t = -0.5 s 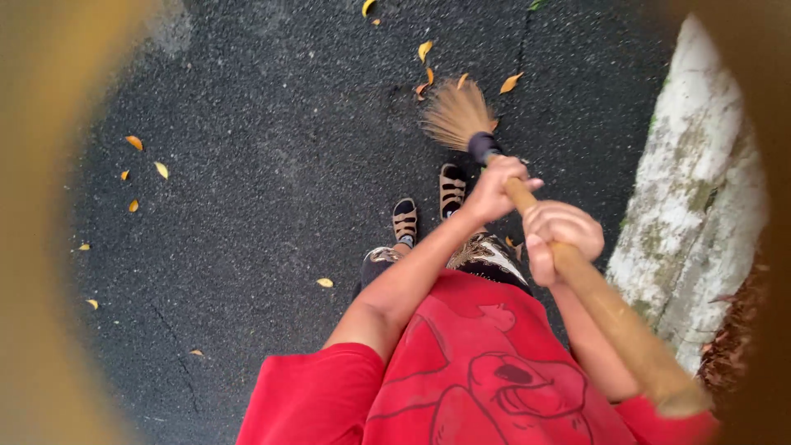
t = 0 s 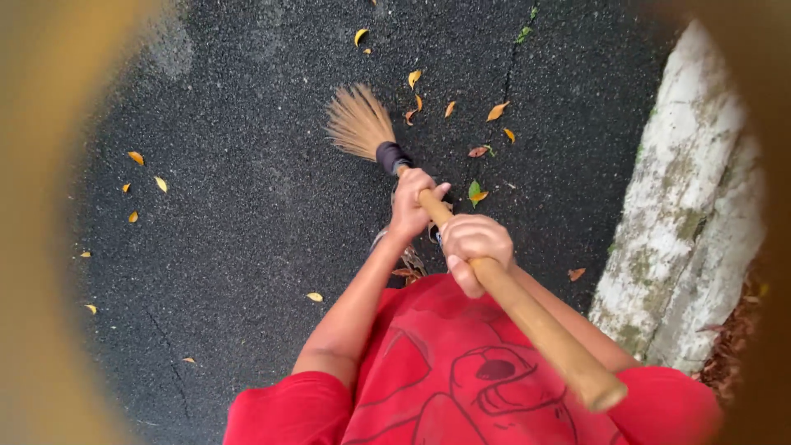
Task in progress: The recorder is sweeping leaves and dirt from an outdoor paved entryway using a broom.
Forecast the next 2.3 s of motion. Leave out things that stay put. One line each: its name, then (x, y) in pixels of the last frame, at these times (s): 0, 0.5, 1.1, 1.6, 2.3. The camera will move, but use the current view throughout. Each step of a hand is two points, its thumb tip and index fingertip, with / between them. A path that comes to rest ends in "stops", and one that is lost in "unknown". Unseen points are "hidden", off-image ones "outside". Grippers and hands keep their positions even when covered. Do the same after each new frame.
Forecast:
straw broom with wooden handle: (435, 208) (546, 183) (482, 150) (502, 181) (642, 284)
left hand: (454, 189)/(434, 195) (570, 178)/(549, 174) (500, 147)/(477, 147) (522, 171)/(498, 169) (651, 260)/(623, 255)
right hand: (456, 255)/(469, 259) (541, 216)/(552, 234) (492, 177)/(500, 191) (509, 216)/(519, 232) (665, 336)/(672, 350)

